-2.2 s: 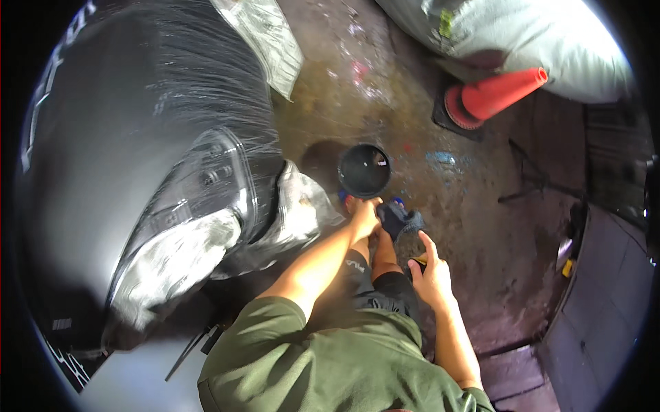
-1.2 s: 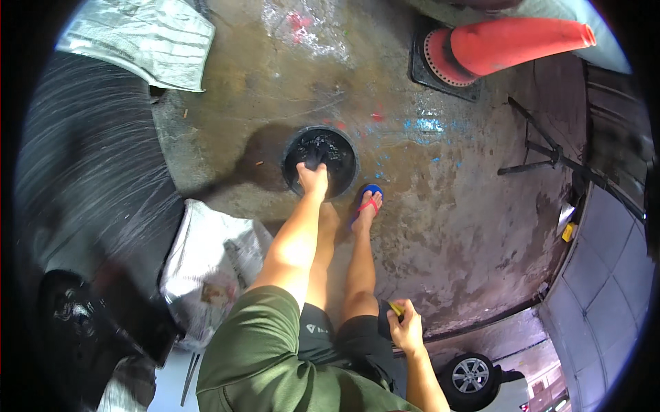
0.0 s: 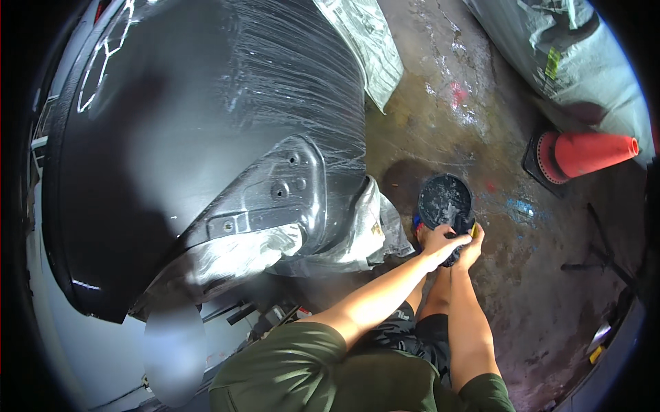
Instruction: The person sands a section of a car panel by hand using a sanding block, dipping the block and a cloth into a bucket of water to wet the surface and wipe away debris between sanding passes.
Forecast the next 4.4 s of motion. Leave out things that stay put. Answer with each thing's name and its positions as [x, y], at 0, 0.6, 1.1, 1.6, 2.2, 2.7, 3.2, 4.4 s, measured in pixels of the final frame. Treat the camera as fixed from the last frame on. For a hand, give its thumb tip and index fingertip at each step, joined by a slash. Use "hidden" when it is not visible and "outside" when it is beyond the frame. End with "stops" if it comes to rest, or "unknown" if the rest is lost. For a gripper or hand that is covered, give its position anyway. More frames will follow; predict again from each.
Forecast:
dark blue cloth: [454, 245] [473, 236] [68, 151] [98, 101] [98, 106] [102, 106] [97, 112] [101, 109]
yellow sanding block with grey sandpaper: [471, 231] [480, 249] [322, 177] [272, 147] [312, 129] [304, 147] [280, 159] [340, 107]
left hand: [466, 238]/[457, 240] [478, 252]/[479, 223] [78, 183]/[71, 129] [98, 127]/[109, 71] [95, 145]/[115, 70] [109, 155]/[119, 76] [110, 162]/[115, 82] [109, 175]/[113, 77]
right hand: [471, 235]/[477, 225] [473, 245]/[479, 242] [340, 182]/[331, 141] [253, 163]/[274, 127] [295, 120]/[322, 110] [281, 147]/[311, 125] [252, 177]/[284, 144] [339, 135]/[350, 92]

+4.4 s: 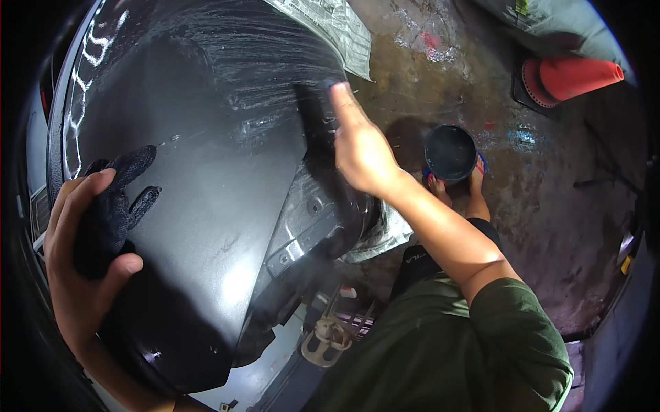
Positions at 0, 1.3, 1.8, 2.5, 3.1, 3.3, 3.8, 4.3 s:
yellow sanding block with grey sandpaper: [336, 105] [298, 167] [291, 162] [271, 202] [274, 160] [261, 198] [292, 163] [294, 165]
left hand: [152, 274]/[98, 177] [148, 272]/[101, 175] [153, 276]/[100, 177] [149, 289]/[100, 190] [146, 283]/[100, 187] stops
right hand: [345, 133]/[342, 88] [323, 198]/[294, 140] [305, 189]/[290, 137] [271, 241]/[271, 178] [272, 183]/[286, 136] [256, 233]/[264, 173] [290, 192]/[302, 149] [293, 186]/[304, 148]

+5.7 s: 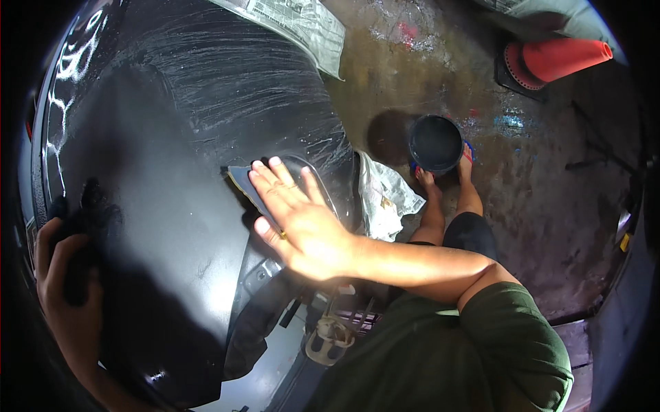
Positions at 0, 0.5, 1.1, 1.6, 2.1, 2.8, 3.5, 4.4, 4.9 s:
dark blue cloth: [88, 237] [106, 252] [105, 244] [107, 246] [105, 240] [108, 252] [106, 245] [106, 242] [107, 239]
yellow sanding block with grey sandpaper: [254, 194] [259, 177] [284, 122] [225, 235] [269, 126] [213, 259] [251, 155] [281, 143] [306, 135]
left hand: [79, 279]/[68, 245] [115, 293]/[73, 257] [100, 284]/[75, 246] [97, 288]/[75, 252] [101, 286]/[75, 252] [99, 290]/[76, 253] [99, 291]/[75, 252] [99, 289]/[74, 252] [104, 280]/[76, 248]
right hand: [259, 228]/[259, 173] [265, 207]/[275, 161] [273, 136]/[289, 103] [240, 282]/[229, 212] [258, 147]/[275, 113] [233, 281]/[215, 215] [253, 197]/[261, 145] [269, 170]/[291, 132] [293, 148]/[312, 125]

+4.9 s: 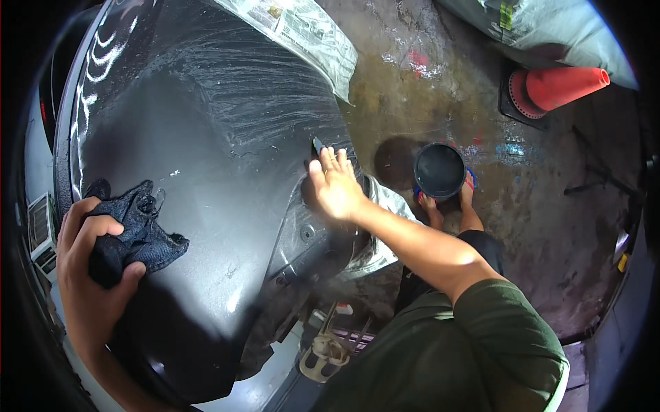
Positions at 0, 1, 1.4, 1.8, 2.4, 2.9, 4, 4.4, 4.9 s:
dark blue cloth: [134, 235] [137, 237] [136, 240] [138, 239] [192, 125] [187, 39] [138, 229] [140, 229] [141, 239]
yellow sanding block with grey sandpaper: [321, 159] [241, 203] [246, 225] [257, 205] [367, 143] [509, 114] [297, 131] [272, 134] [248, 224]
left hand: [126, 272]/[102, 239] [131, 275]/[110, 242] [135, 279]/[110, 242] [136, 274]/[115, 243] [186, 155]/[180, 123] [182, 59]/[178, 41] [140, 281]/[118, 223] [133, 285]/[118, 221] [144, 288]/[113, 227]
right hand: [309, 170]/[326, 150] [238, 252]/[232, 190] [251, 283]/[229, 228] [265, 248]/[246, 195] [382, 152]/[363, 124] [530, 110]/[511, 98] [288, 136]/[295, 111] [257, 149]/[272, 113] [258, 261]/[245, 202]

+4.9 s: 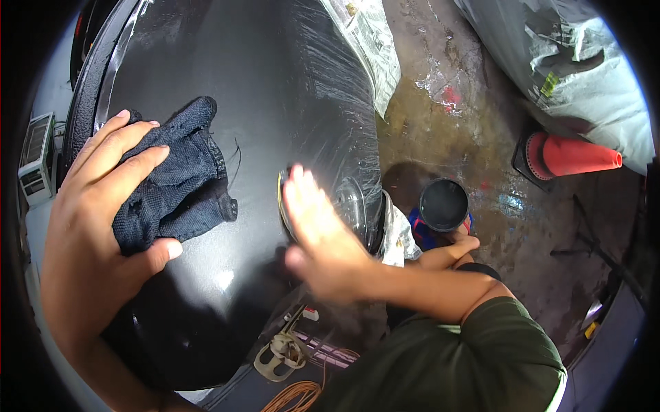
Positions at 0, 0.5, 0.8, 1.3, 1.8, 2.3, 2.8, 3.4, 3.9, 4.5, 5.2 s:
dark blue cloth: [173, 180] [187, 158] [178, 168] [159, 171] [156, 170] [157, 170] [161, 161] [160, 163] [162, 162] [164, 166] [175, 159]
yellow sanding block with grey sandpaper: [292, 203] [325, 94] [315, 106] [283, 169] [307, 162] [301, 181] [321, 160] [294, 187] [285, 202] [287, 222] [334, 142]
left hand: [157, 241]/[141, 153] [161, 220]/[160, 127] [146, 230]/[152, 140] [121, 209]/[140, 124] [118, 208]/[137, 124] [113, 207]/[131, 119] [118, 199]/[142, 111] [121, 206]/[144, 116] [116, 197]/[145, 112] [122, 208]/[148, 123] [140, 204]/[162, 116]
right hand: [289, 245]/[295, 180] [312, 106]/[328, 74] [300, 122]/[321, 86] [270, 223]/[282, 149] [298, 205]/[308, 142] [287, 234]/[299, 162] [287, 206]/[326, 126] [264, 251]/[301, 156] [253, 279]/[292, 170] [261, 316]/[283, 205] [285, 184]/[327, 127]

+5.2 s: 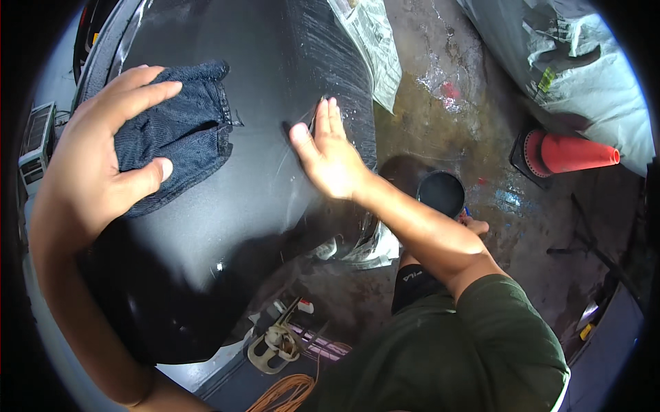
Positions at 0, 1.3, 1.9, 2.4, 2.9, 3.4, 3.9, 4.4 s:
dark blue cloth: [172, 134] [160, 139] [163, 127] [160, 128] [158, 132] [169, 124] [167, 125] [162, 133]
yellow sanding block with grey sandpaper: [322, 126] [273, 179] [337, 137] [303, 204] [298, 202] [306, 122] [304, 108] [246, 185]
left hand: [138, 175]/[163, 95] [127, 168]/[151, 87] [127, 159]/[150, 81] [123, 161]/[150, 86] [120, 168]/[147, 93] [125, 156]/[151, 83] [131, 163]/[153, 85] [125, 171]/[145, 96]
right hand: [274, 164]/[317, 113] [258, 227]/[294, 142] [288, 185]/[327, 119] [283, 263]/[305, 181] [272, 253]/[301, 180] [268, 147]/[308, 98] [264, 138]/[309, 86] [232, 278]/[236, 172]

